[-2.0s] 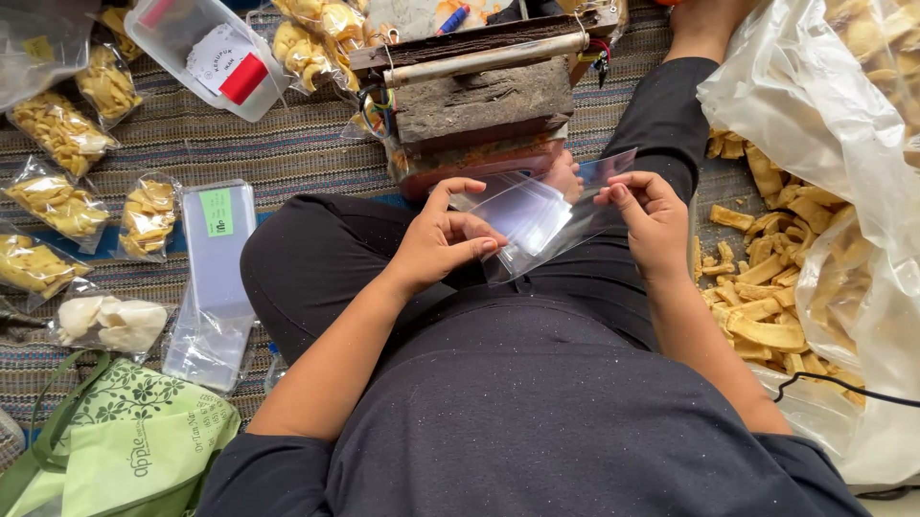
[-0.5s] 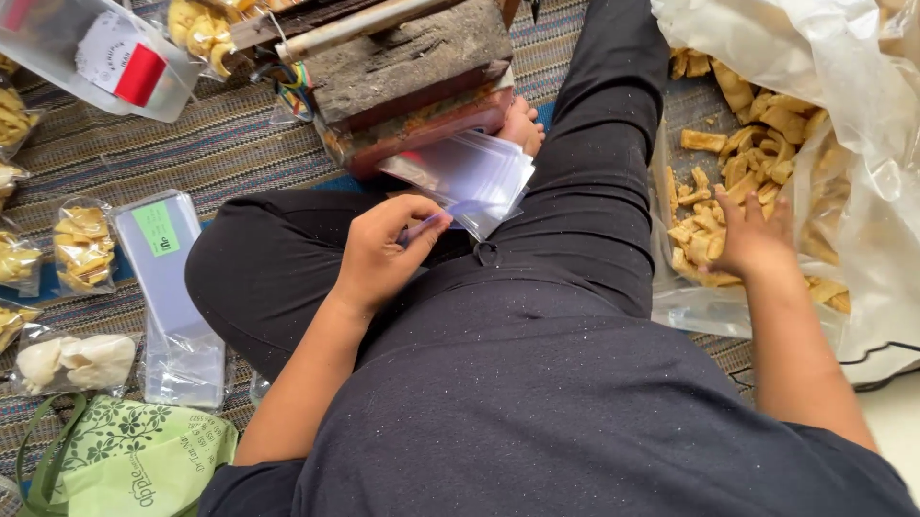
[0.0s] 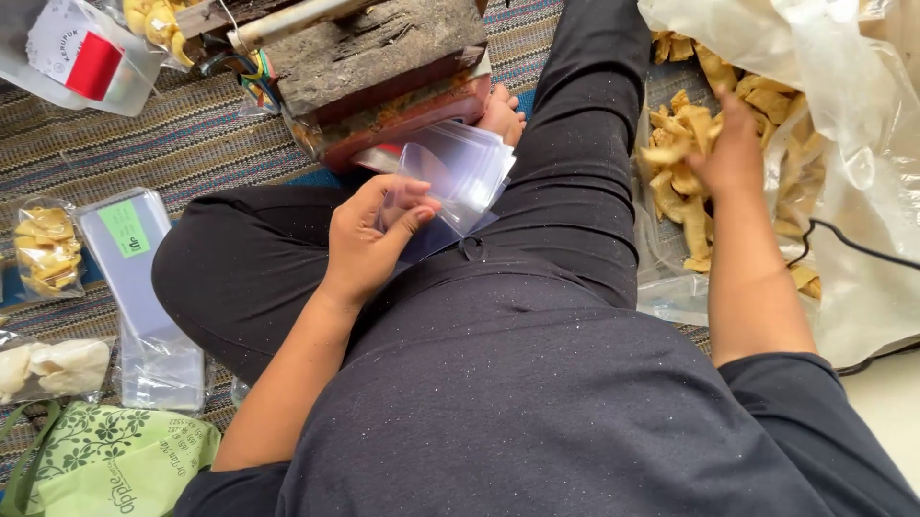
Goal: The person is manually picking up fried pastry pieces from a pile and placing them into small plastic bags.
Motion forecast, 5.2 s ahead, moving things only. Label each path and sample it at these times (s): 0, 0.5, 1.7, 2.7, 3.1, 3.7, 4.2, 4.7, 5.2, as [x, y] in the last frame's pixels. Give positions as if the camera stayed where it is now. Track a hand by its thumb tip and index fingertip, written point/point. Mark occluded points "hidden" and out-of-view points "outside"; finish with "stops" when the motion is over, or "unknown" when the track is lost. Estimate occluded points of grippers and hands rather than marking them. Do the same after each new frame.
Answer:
small clear plastic bag: [428, 208] [414, 212] [449, 192] [524, 174] [452, 202] [433, 212] [428, 211] [428, 214] [442, 203]
handful of long fried pastry strips: hidden hidden hidden [729, 142] [562, 186] [481, 149] [481, 161] [457, 153] [455, 177]
left hand: [429, 215]/[423, 190] [416, 203]/[420, 182] [418, 192]/[434, 170] [480, 179]/[502, 131] [459, 197]/[472, 156] [464, 214]/[463, 152] [453, 214]/[457, 159] [461, 213]/[460, 150] [460, 220]/[463, 156]
right hand: [685, 152]/[726, 86] [703, 170]/[745, 109] [670, 119]/[719, 97] [741, 185]/[815, 104] [591, 234]/[589, 206] [503, 212]/[509, 98] [535, 153]/[548, 122] [499, 164]/[506, 160] [483, 235]/[448, 153]

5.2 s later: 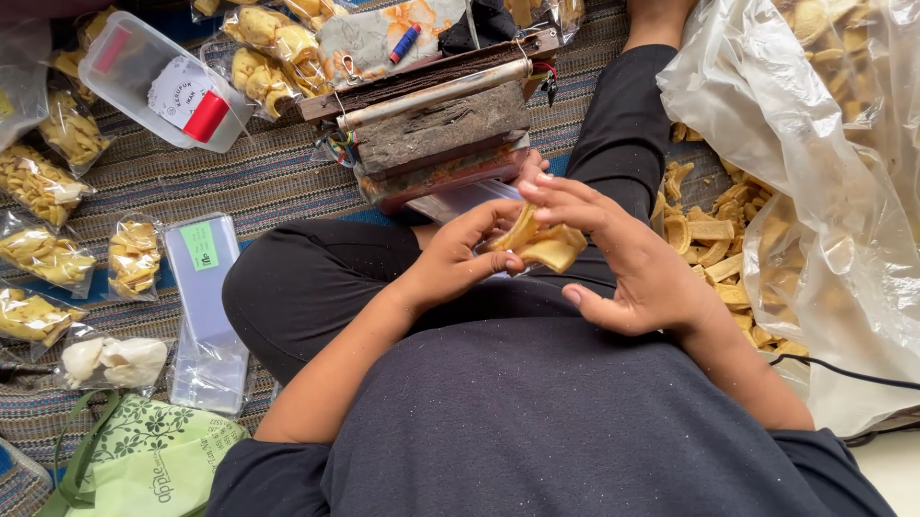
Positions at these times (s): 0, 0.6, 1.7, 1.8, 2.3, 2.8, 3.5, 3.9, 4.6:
small clear plastic bag: [510, 251] [517, 241] [520, 216] [548, 196] [577, 175] [561, 236] [514, 221] [519, 219] [536, 212]
handful of long fried pastry strips: [538, 238] [519, 241] [517, 221] [544, 199] [555, 182] [554, 244] [515, 228] [515, 232] [526, 221]
small fried pastry piece: hidden hidden hidden hidden hidden hidden hidden [693, 208] [656, 158]
left hand: [526, 267]/[531, 214] [529, 258]/[538, 206] [521, 282]/[528, 168] [507, 289]/[517, 179] [520, 273]/[503, 200] [557, 291]/[555, 197] [529, 244]/[527, 192] [528, 244]/[526, 192] [546, 244]/[541, 192]
right hand: [555, 285]/[534, 220] [528, 281]/[530, 241] [553, 220]/[566, 210] [581, 199]/[590, 194] [621, 181]/[623, 198] [592, 248]/[596, 230] [699, 210]/[707, 206] [689, 220]/[695, 197] [637, 174]/[681, 148]

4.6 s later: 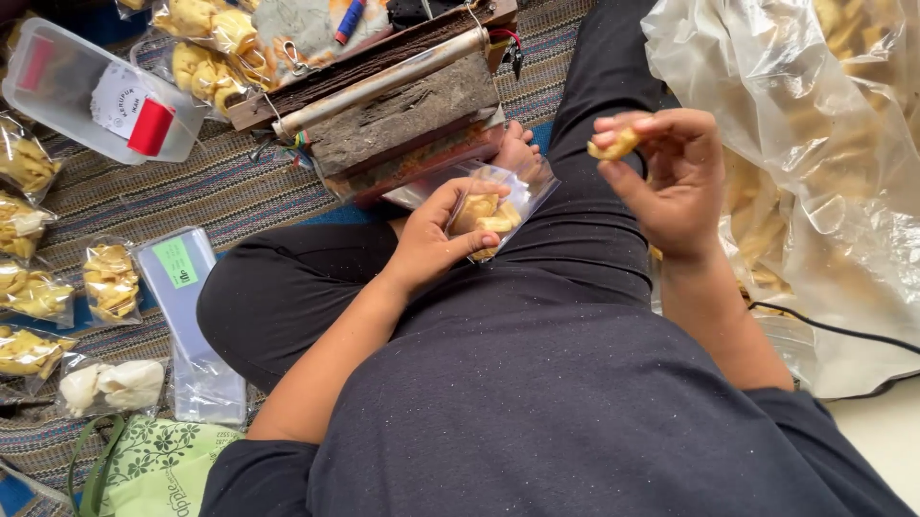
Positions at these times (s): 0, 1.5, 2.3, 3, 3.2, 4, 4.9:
small clear plastic bag: [496, 210] [470, 209] [475, 214] [473, 239] [470, 250] [467, 260] [454, 275]
handful of long fried pastry strips: [486, 220] [468, 217] [475, 220] [470, 243] [467, 253] [465, 265] [449, 281]
fried pastry strip: hidden hidden [655, 157] [474, 234] [471, 245] [469, 255] [463, 271]
left hand: [508, 243]/[499, 187] [482, 236]/[478, 190] [494, 234]/[483, 186] [487, 266]/[477, 217] [493, 278]/[482, 228] [432, 268]/[427, 246] [396, 273]/[352, 245]
right hand: [597, 162]/[640, 131] [739, 173]/[720, 145] [671, 161]/[672, 151] [490, 314]/[500, 235] [491, 250]/[519, 247] [510, 252]/[519, 247] [543, 250]/[576, 225]

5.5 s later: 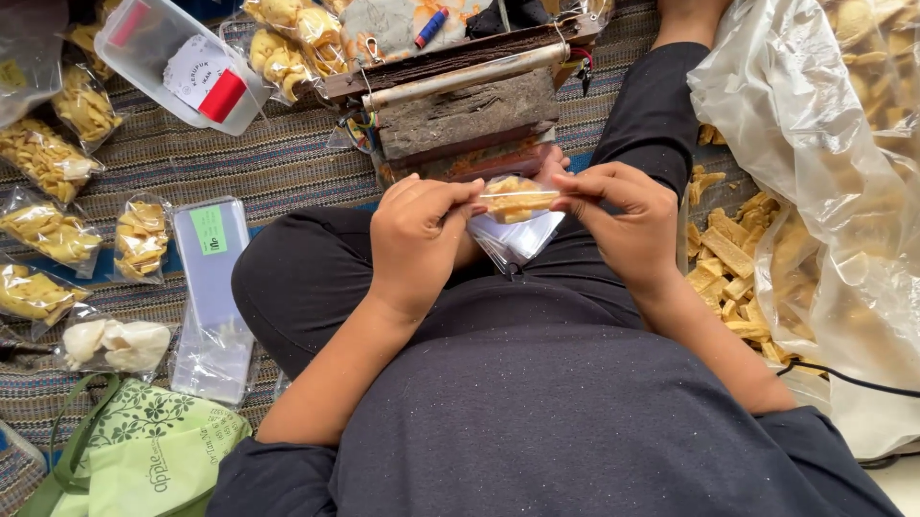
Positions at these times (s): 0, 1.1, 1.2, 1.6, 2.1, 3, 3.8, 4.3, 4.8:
small clear plastic bag: [515, 198] [485, 163] [484, 163] [488, 163] [488, 162] [490, 210] [473, 220] hidden hidden
handful of long fried pastry strips: [513, 201] [488, 184] [488, 184] [492, 182] [492, 181] hidden [482, 239] hidden hidden
fried pastry strip: [517, 194] [486, 139] [487, 138] [494, 131] [497, 127] hidden [455, 184] hidden hidden
left hand: [482, 195]/[481, 187] [439, 116]/[438, 122] [436, 114]/[436, 123] [437, 111]/[432, 126] [437, 110]/[432, 125] [486, 199]/[480, 201] [466, 212]/[461, 165] [477, 232]/[494, 204] [496, 225]/[488, 220]
right hand: [550, 194]/[557, 181] [522, 102]/[524, 107] [522, 104]/[524, 108] [524, 96]/[526, 102] [525, 92]/[528, 100] [469, 198]/[484, 190] [518, 264]/[505, 225] [655, 110]/[656, 70] [536, 250]/[537, 186]

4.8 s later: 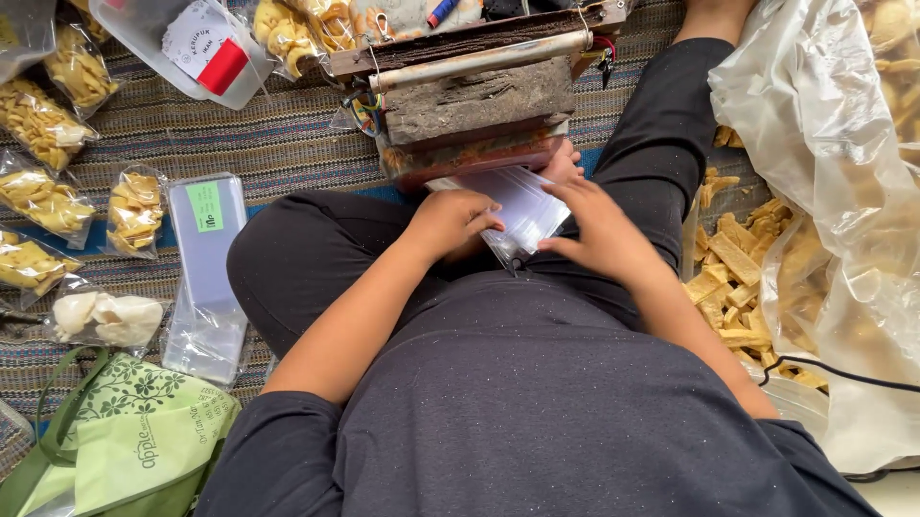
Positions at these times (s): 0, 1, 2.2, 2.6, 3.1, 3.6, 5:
small clear plastic bag: hidden [503, 233] [494, 207] [503, 207] [502, 219] [613, 262] [545, 238]
handful of curled and straight pastry pieces: hidden hidden hidden hidden [717, 278] [722, 272] [558, 216]
left hand: [499, 222]/[491, 217] [506, 232]/[502, 179] [485, 243]/[501, 219] [489, 238]/[502, 189] [500, 262]/[516, 248] [556, 260]/[608, 206] [527, 243]/[547, 184]
right hand: [539, 250]/[544, 184] [524, 229]/[519, 220] [713, 274]/[723, 275] [679, 307]/[680, 304] [713, 289]/[734, 265] [713, 272]/[776, 228] [561, 237]/[576, 234]

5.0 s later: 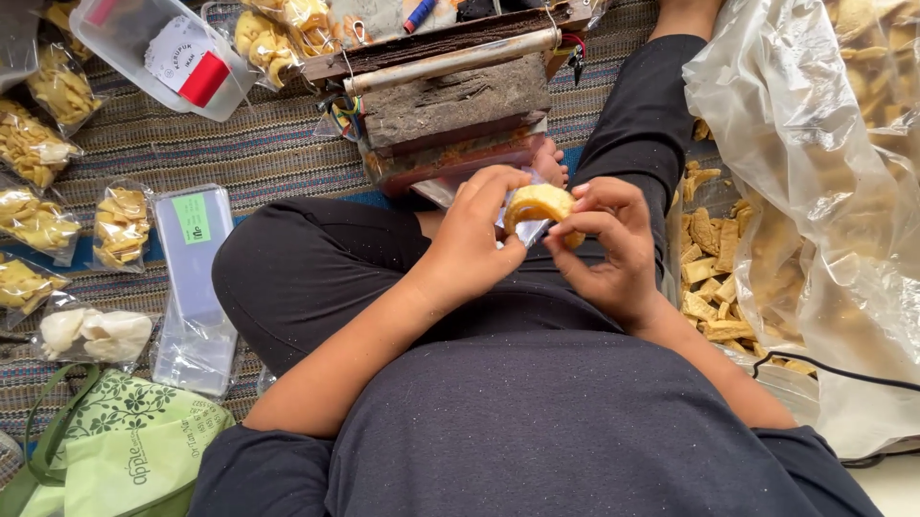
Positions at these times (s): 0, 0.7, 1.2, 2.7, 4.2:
small clear plastic bag: [529, 233] [524, 227] [528, 229] [580, 208] [528, 201]
handful of curled and straight pastry pieces: [540, 210] [534, 213] [531, 219] [573, 212] [522, 218]
left hand: [512, 239]/[528, 179] [505, 240]/[526, 179] [516, 249]/[544, 189] [514, 254]/[525, 233] [533, 226]/[532, 180]
right hand: [544, 231]/[558, 227] [544, 233]/[536, 212] [532, 231]/[532, 227] [641, 177]/[636, 176] [685, 212]/[735, 181]

